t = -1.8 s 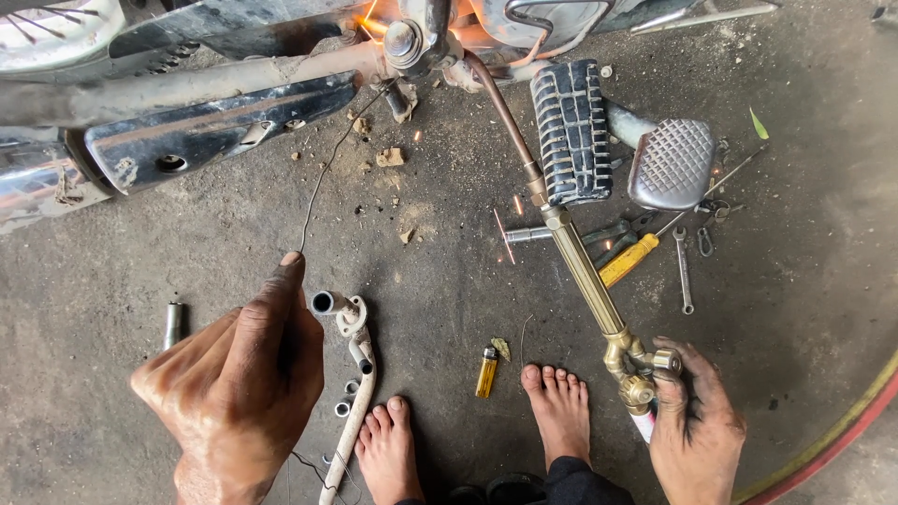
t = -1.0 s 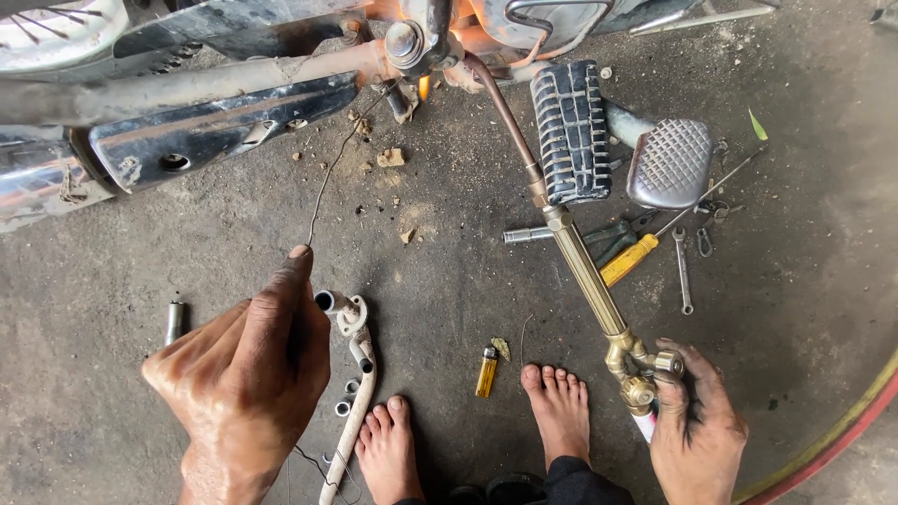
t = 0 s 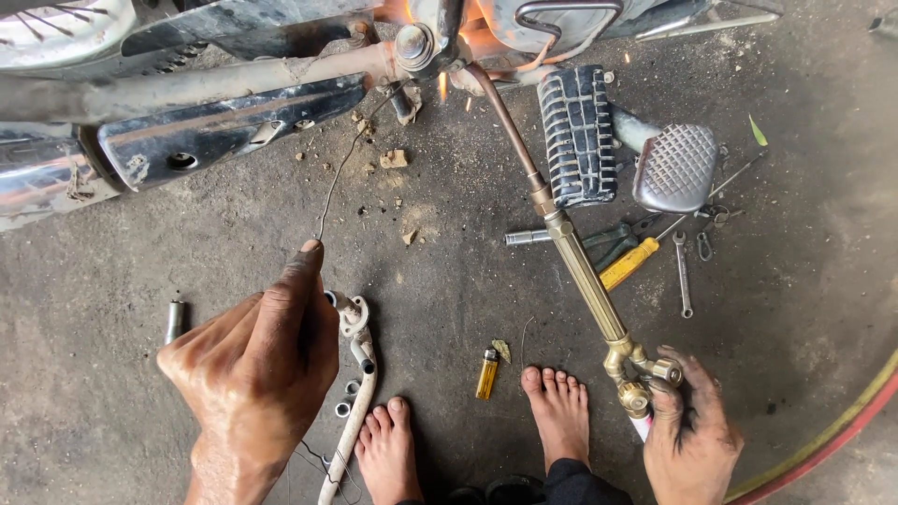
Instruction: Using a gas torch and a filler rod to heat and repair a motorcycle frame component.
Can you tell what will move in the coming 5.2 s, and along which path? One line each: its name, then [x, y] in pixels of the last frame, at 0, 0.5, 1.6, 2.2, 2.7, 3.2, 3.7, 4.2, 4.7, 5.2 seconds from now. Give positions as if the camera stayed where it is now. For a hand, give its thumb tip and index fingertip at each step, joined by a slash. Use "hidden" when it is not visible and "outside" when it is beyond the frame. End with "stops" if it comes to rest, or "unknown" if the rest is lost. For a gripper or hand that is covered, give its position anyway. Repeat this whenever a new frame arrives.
thin bent filler wire: [334, 182] [334, 183] [324, 192] stops
left hand: [296, 274]/[310, 252] [297, 275]/[311, 253] [291, 287]/[301, 260] [294, 295]/[299, 269] [296, 287]/[304, 273] [297, 287]/[305, 262] stops
right hand: [655, 383]/[667, 357] [653, 384]/[668, 357] [644, 392]/[661, 362] [633, 401]/[649, 370] stops

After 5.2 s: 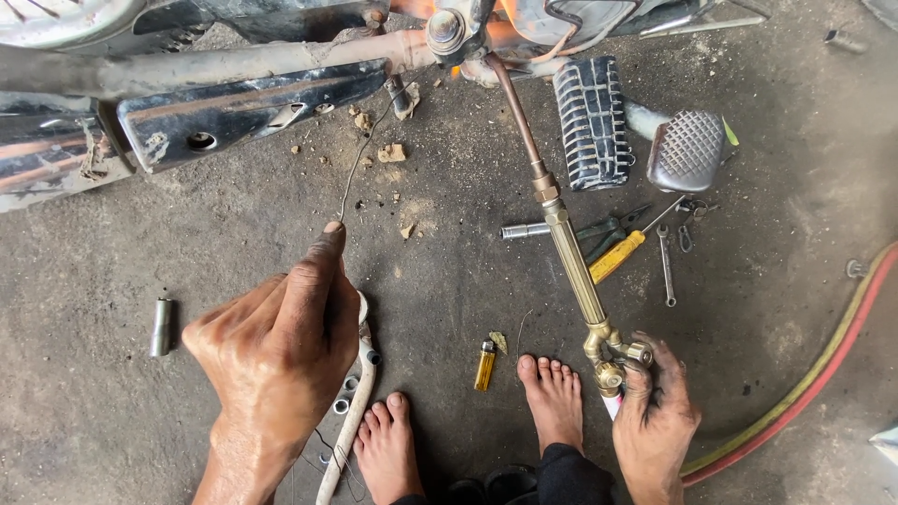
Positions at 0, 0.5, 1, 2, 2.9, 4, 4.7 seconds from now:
thin bent filler wire: [352, 170] [351, 167] [357, 163] [357, 162] [359, 158] [354, 157] [364, 155]
left hand: [320, 260]/[330, 232] [318, 253]/[331, 231] [323, 251]/[338, 224] [325, 248]/[338, 220] [330, 243]/[343, 216] [325, 246]/[337, 216] [335, 241]/[347, 214]

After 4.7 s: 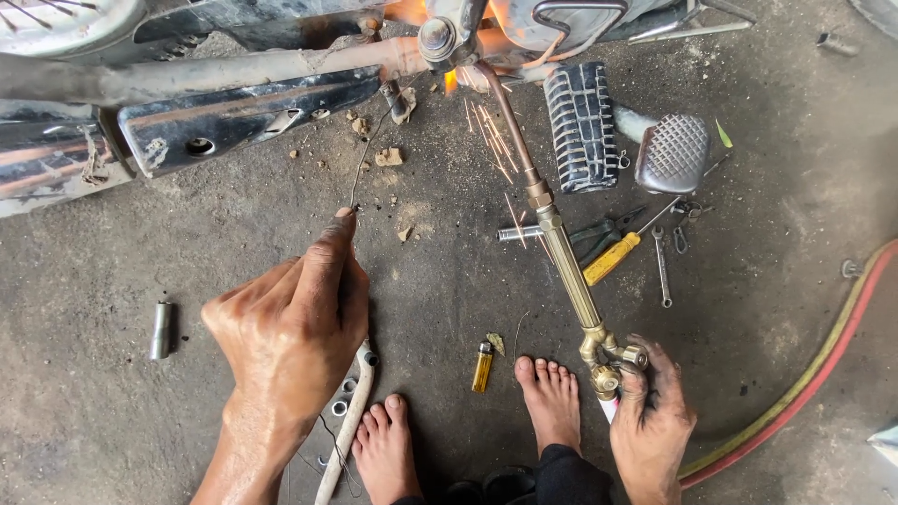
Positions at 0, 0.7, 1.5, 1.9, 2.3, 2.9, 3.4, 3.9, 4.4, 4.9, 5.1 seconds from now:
left hand: [333, 245]/[346, 219] [335, 247]/[348, 217] [338, 243]/[349, 214] [340, 241]/[352, 214] [341, 241]/[353, 210] [343, 243]/[355, 211] [346, 241]/[355, 208] [347, 241]/[359, 208] [347, 236]/[358, 206] stops

